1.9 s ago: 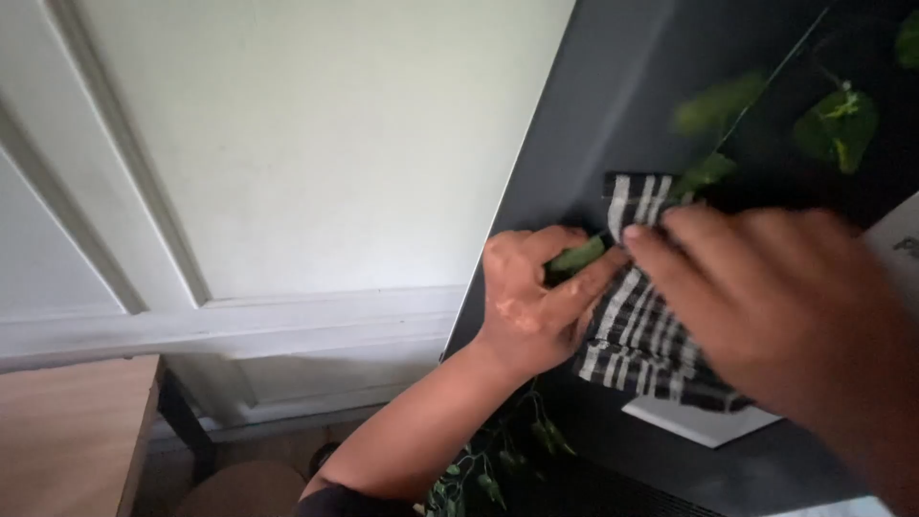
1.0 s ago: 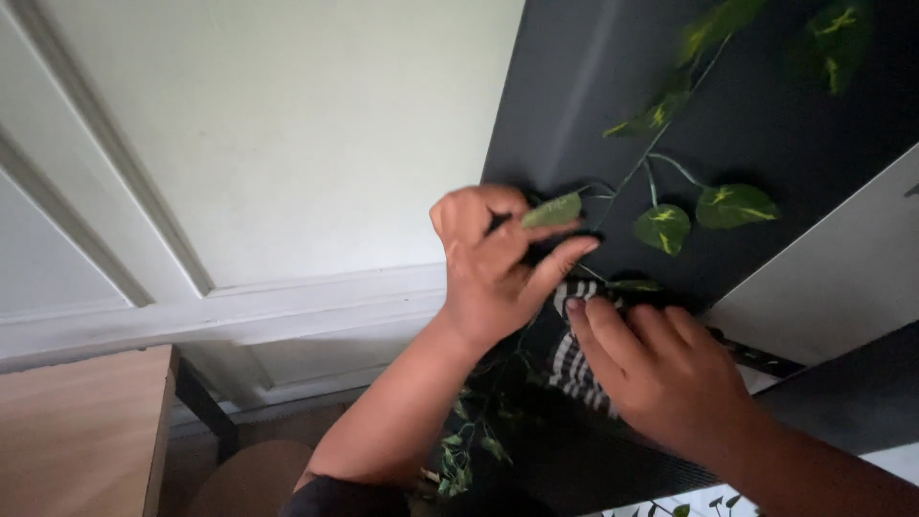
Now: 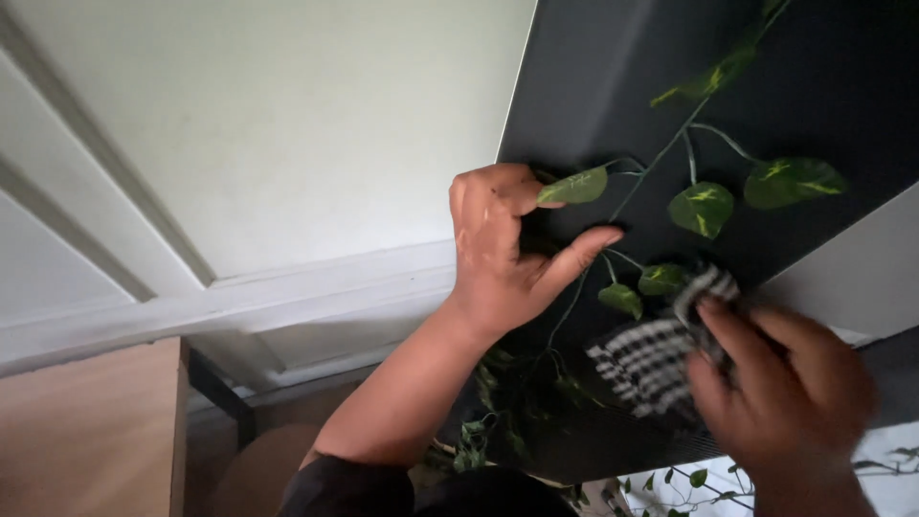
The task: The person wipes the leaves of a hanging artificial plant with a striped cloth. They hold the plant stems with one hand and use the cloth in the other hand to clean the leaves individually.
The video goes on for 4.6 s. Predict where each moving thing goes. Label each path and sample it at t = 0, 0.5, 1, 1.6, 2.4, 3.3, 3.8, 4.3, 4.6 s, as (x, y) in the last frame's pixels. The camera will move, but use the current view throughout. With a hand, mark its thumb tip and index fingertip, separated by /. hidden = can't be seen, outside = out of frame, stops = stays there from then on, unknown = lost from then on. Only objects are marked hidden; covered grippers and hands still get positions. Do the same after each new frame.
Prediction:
black and white striped cloth: (661, 352) (676, 363) (691, 365) (589, 301) (580, 275) (561, 280) (574, 309) (590, 353) (594, 372)
artificial leafy vine: (620, 208) (633, 196) (618, 187) (681, 156) (686, 164) (663, 177) (648, 190) (674, 220) (673, 242)
left hand: (611, 235)/(554, 196) (621, 218)/(609, 187) (578, 193)/(573, 173) (567, 194)/(577, 156) (546, 192)/(528, 125) (552, 188)/(524, 121) (553, 181)/(559, 157) (617, 258)/(617, 221) (636, 278)/(626, 272)
right hand: (708, 335)/(710, 304) (705, 367)/(724, 342) (734, 383)/(731, 343) (611, 345)/(628, 293) (627, 234)/(613, 191) (606, 253)/(596, 209) (608, 291)/(621, 255) (625, 371)/(643, 340) (665, 363)/(684, 336)

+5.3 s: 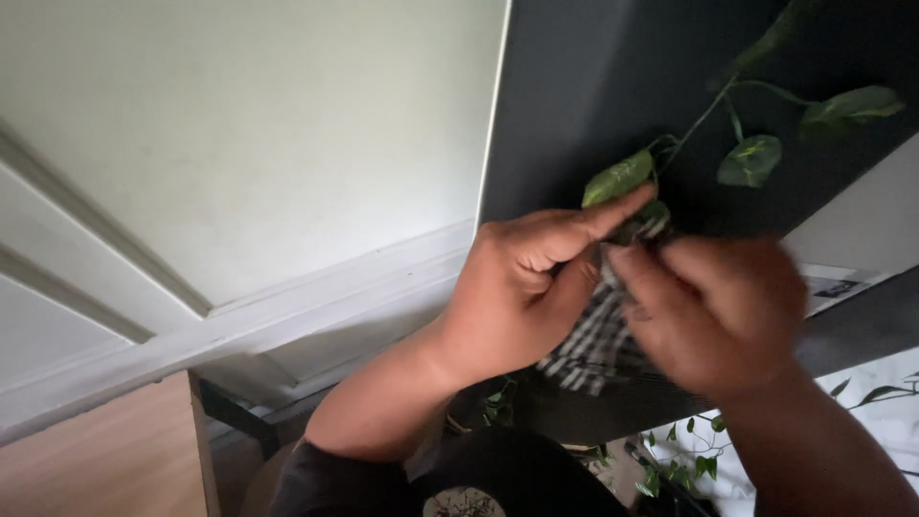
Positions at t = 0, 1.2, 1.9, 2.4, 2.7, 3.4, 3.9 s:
black and white striped cloth: (596, 333) (592, 342) (573, 319) (670, 374) (636, 401) (730, 366) (623, 364)
artificial leafy vine: (661, 169) (653, 224) (664, 239) (623, 255) (641, 253) (634, 248) (622, 242)
left hand: (596, 245)/(639, 199) (572, 290)/(569, 266) (575, 291)/(591, 279) (526, 265)/(535, 275) (612, 363)/(576, 249) (650, 307)/(653, 293) (645, 302)/(648, 286)
right hand: (626, 272)/(617, 261) (658, 301)/(654, 290) (593, 288)/(587, 283) (775, 332)/(777, 295) (722, 317)/(707, 310) (866, 331)/(886, 306) (685, 288)/(686, 266)

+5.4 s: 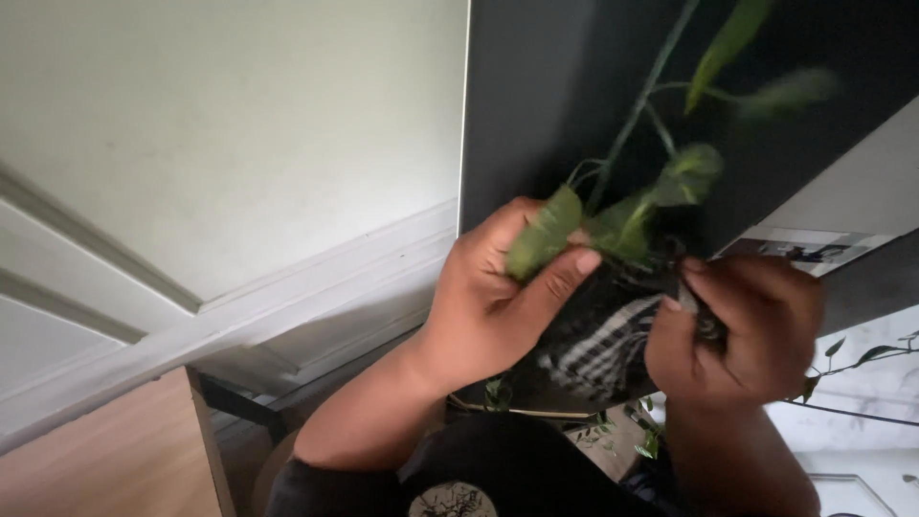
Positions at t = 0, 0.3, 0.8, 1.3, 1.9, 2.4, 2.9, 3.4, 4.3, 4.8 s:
black and white striped cloth: (603, 337) (599, 337) (591, 331) (614, 311) (581, 337) (603, 320) (568, 362) (520, 400) (538, 408) (563, 332)
artificial leafy vine: (603, 208) (634, 222) (567, 221) (546, 217) (576, 215) (574, 209) (608, 205) (538, 220) (539, 229) (522, 232)
left hand: (587, 256)/(577, 250) (620, 283)/(611, 268) (601, 256)/(578, 246) (579, 239)/(561, 235) (602, 259)/(572, 253) (590, 247)/(567, 250) (565, 251)/(570, 224) (521, 234)/(580, 232) (521, 238)/(581, 248) (490, 239)/(556, 250)
right hand: (687, 278)/(695, 264) (654, 280)/(663, 275) (657, 269)/(652, 267) (698, 253)/(707, 236) (650, 286)/(641, 272) (677, 255)/(684, 250) (590, 326)/(616, 356) (548, 346)/(545, 333) (550, 346)/(546, 317) (542, 380)/(524, 355)

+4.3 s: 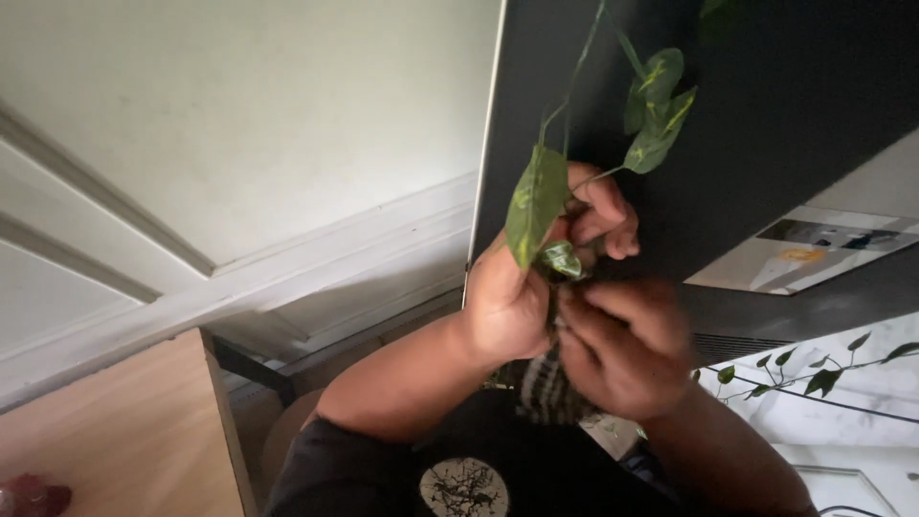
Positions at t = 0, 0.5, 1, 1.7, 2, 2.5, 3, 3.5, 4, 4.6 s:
black and white striped cloth: (549, 385) (579, 311) (570, 368) (599, 364) (649, 398) (667, 374) (598, 295) (568, 321) (573, 312) (575, 317)
artificial leafy vine: (563, 201) (545, 204) (533, 187) (585, 252) (616, 330) (619, 314) (497, 277) (492, 269) (553, 334) (544, 339)
left hand: (548, 208)/(610, 222) (515, 207)/(583, 221) (475, 208)/(596, 162) (583, 288)/(600, 264) (598, 261)/(607, 241) (585, 243)/(583, 242) (559, 231)/(544, 239) (536, 225)/(518, 234) (557, 247)/(558, 243) (554, 243)/(547, 244)
right hand: (565, 324)/(562, 294) (554, 358)/(538, 332) (573, 302)/(562, 293) (627, 283)/(627, 258) (644, 309)/(641, 284) (696, 331)/(726, 328) (661, 241)/(657, 232) (591, 273)/(595, 254) (677, 301)/(674, 268) (596, 282)/(592, 256)

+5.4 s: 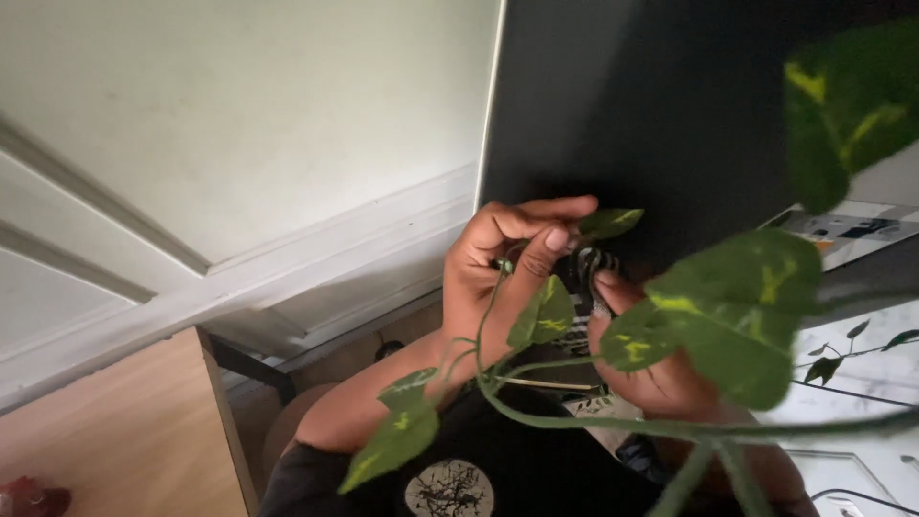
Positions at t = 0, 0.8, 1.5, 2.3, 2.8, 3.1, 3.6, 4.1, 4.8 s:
black and white striped cloth: (582, 294) (585, 298) (581, 314) (581, 316) (580, 320) (510, 365) (502, 359) (526, 369) (581, 354)
artificial leafy vine: (546, 316) (551, 316) (548, 314) (532, 296) (549, 274) (497, 229) (431, 170) (477, 212) (478, 173)
left hand: (559, 236)/(552, 243) (559, 237)/(552, 239) (556, 240)/(545, 247) (541, 221)/(529, 231) (531, 205)/(533, 209) (528, 194)/(526, 201) (494, 174)/(507, 184) (517, 174)/(517, 178) (566, 283)/(568, 248)
right hand: (604, 295)/(609, 275) (605, 259)/(608, 225) (612, 262)/(609, 235) (608, 267)/(615, 250) (631, 277)/(631, 279) (552, 295)/(564, 287) (523, 306)/(519, 298) (525, 314)/(529, 307) (594, 279)/(589, 270)

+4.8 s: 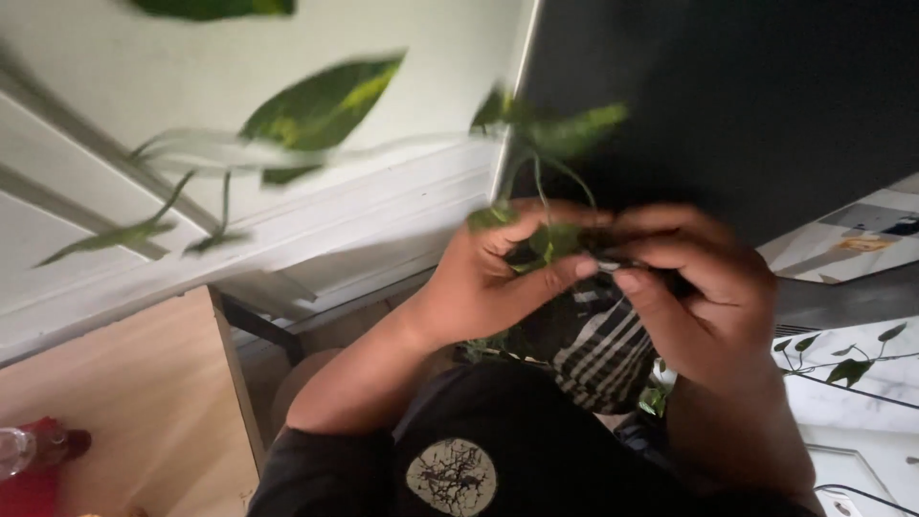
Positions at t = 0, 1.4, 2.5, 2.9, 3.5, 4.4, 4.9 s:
black and white striped cloth: (600, 345) (584, 303) (570, 311) (598, 301) (626, 363) (559, 350) (586, 330)
artificial leafy vine: (503, 144) (454, 143) (455, 132) (451, 138) (438, 182) (457, 164) (440, 182)
left hand: (590, 269)/(596, 232) (564, 213)/(582, 221) (560, 194)/(583, 192) (560, 194)/(586, 199) (559, 216)/(586, 213) (572, 221)/(595, 228) (562, 242)/(585, 257)
right hand: (620, 267)/(616, 256) (648, 237)/(653, 234) (613, 252)/(619, 239) (668, 237)/(669, 221) (682, 277)/(674, 232) (571, 342)/(565, 321) (690, 259)/(684, 251)

